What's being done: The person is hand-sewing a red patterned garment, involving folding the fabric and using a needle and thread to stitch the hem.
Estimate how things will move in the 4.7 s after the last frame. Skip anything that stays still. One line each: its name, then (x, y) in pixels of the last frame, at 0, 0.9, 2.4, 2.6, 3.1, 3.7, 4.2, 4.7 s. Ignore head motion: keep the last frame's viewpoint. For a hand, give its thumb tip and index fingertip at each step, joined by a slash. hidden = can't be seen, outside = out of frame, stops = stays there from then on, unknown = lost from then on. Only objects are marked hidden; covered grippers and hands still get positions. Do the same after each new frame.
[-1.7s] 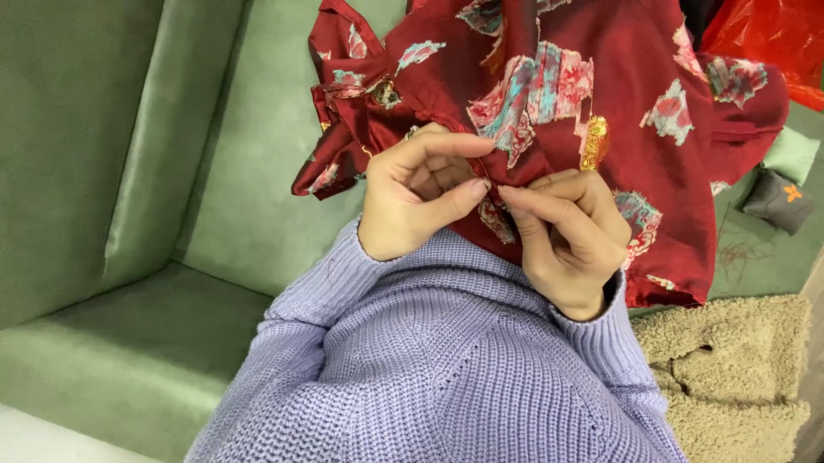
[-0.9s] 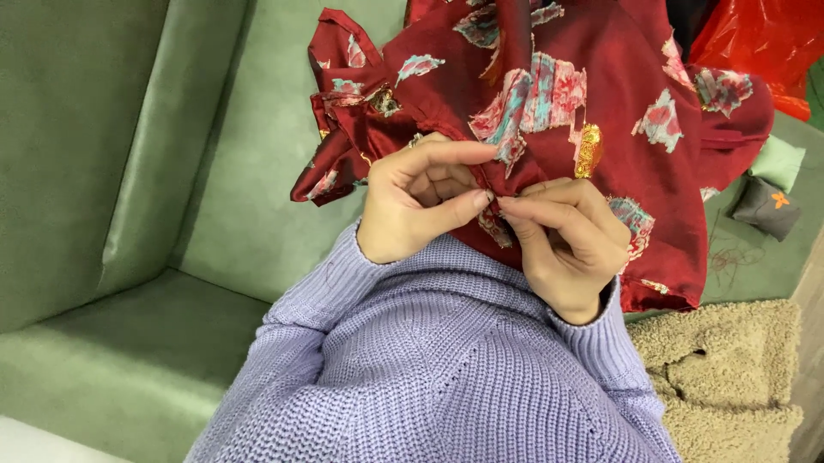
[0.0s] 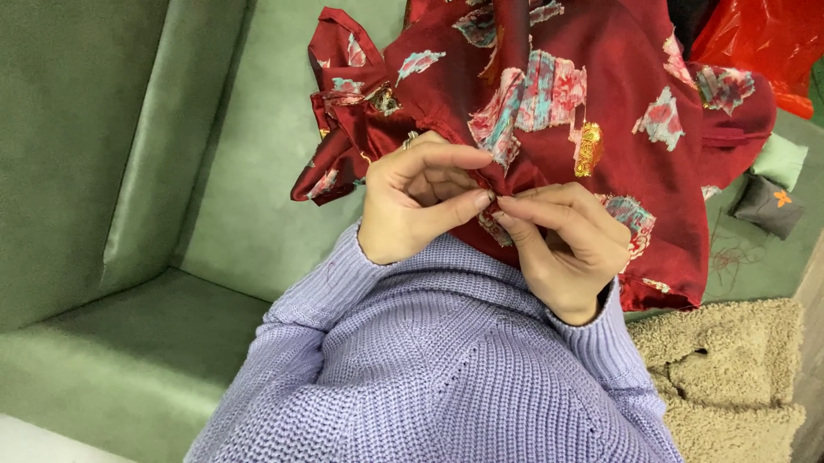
left hand: (487, 199)/(484, 150) (482, 188)/(486, 149) (484, 196)/(484, 137) (482, 192)/(483, 146) (477, 185)/(478, 146) stops

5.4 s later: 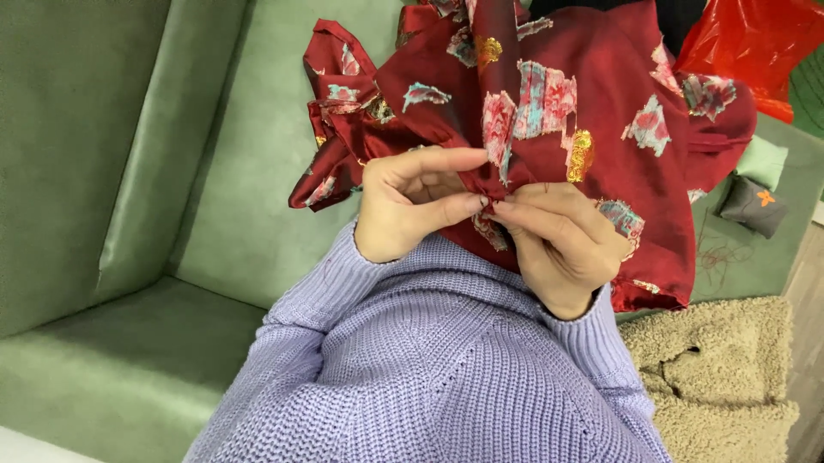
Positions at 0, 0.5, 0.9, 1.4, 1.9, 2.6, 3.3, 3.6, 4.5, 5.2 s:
sewing needle with thread: (492, 203) (515, 185) (539, 177) hidden hidden (523, 245) (470, 180) stops
left hand: (480, 202)/(481, 151) (510, 187)/(515, 149) (514, 202)/(536, 167) (503, 214)/(505, 172) (512, 214)/(512, 191) (465, 145)/(453, 138) (454, 178)/(441, 128) (454, 180)/(441, 130) (459, 189)/(451, 138) (453, 177)/(445, 138)
right hand: (495, 200)/(500, 206) (512, 179)/(536, 182) (541, 176)/(552, 175) outside unknown

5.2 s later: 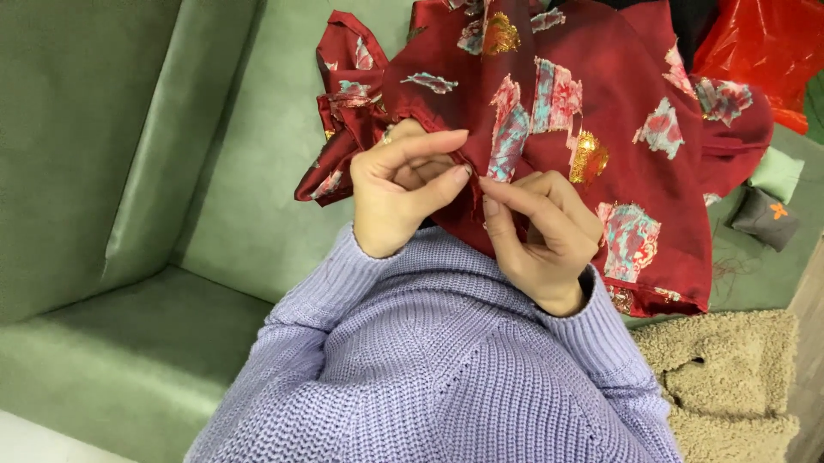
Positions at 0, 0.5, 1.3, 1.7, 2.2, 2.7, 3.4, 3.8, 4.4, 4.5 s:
sewing needle with thread: (476, 177) (477, 182) (477, 189) (479, 196) (480, 184) (479, 189) stops
left hand: (461, 172)/(454, 132) (469, 180)/(457, 138) (470, 191)/(464, 145) (473, 195)/(470, 139) (468, 181)/(463, 146) (470, 188)/(464, 138) (473, 197)/(470, 143) (468, 195)/(468, 143) stops

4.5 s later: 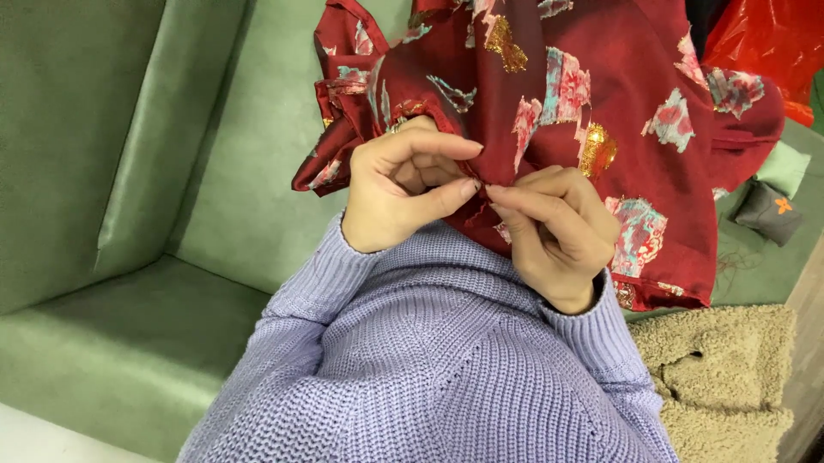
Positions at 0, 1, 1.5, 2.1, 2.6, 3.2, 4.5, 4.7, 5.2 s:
sewing needle with thread: (484, 186) (489, 195) (485, 176) (483, 183) (485, 187) (488, 188) (492, 191) (499, 193) (526, 185)
left hand: (473, 185)/(473, 140) (478, 194)/(477, 134) (474, 175)/(475, 132) (474, 184)/(475, 133) (474, 187)/(474, 134) (474, 188)/(474, 134) (484, 192)/(480, 141) (492, 196)/(489, 147) (521, 191)/(523, 141)
right hand: (498, 191)/(496, 189) (488, 197)/(499, 197) (499, 184)/(497, 183) (503, 187)/(498, 189) (492, 190)/(496, 192) (500, 187)/(501, 192) (495, 184)/(501, 193) (501, 180)/(507, 191) (530, 173)/(558, 191)

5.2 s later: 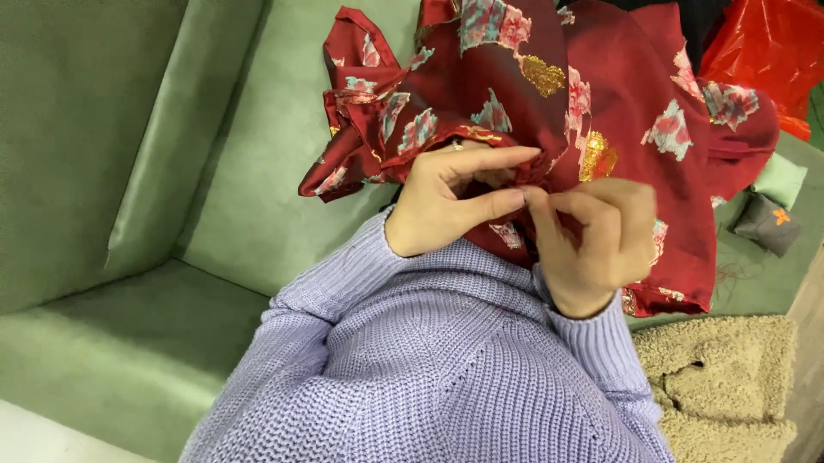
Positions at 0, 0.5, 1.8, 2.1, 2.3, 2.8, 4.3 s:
red patterned garment: (556, 139) (566, 132) (579, 155) (574, 157) (579, 157) (643, 147) (608, 133)
sewing needle with thread: (528, 190) (586, 173) hidden hidden hidden hidden (565, 177)
left hand: (523, 196)/(525, 147) (546, 194)/(569, 169) (518, 181)/(520, 171) (494, 145)/(487, 131) (516, 149)/(529, 161) outside/(733, 12) (545, 176)/(542, 142)
right hand: (532, 178)/(559, 196) (585, 171)/(597, 170) unknown

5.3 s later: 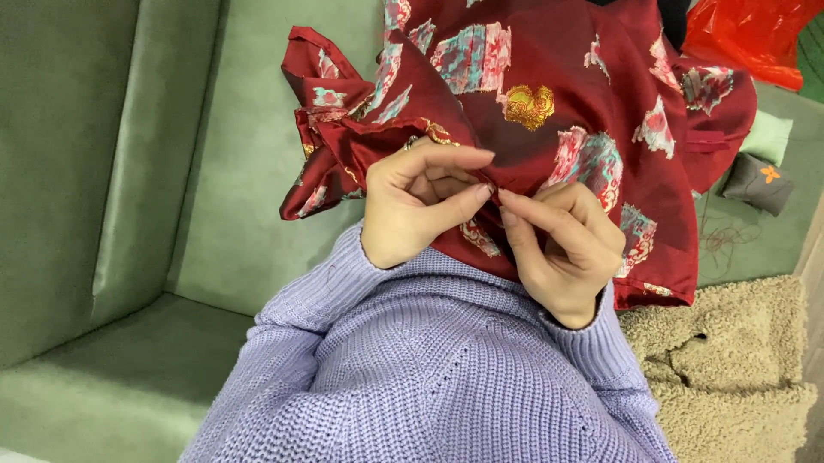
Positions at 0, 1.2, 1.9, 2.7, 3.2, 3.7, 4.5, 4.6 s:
sewing needle with thread: (496, 190) (487, 205) (489, 211) (490, 206) (491, 215) stops
left hand: (487, 193)/(483, 150) (478, 204)/(481, 149) (480, 212)/(483, 152) (477, 206)/(476, 161) (482, 216)/(483, 154) stops
right hand: (508, 202)/(511, 195) (496, 204)/(503, 203) (495, 207)/(502, 210) (497, 213)/(503, 213) (502, 209)/(506, 217) (501, 217)/(503, 221) stops

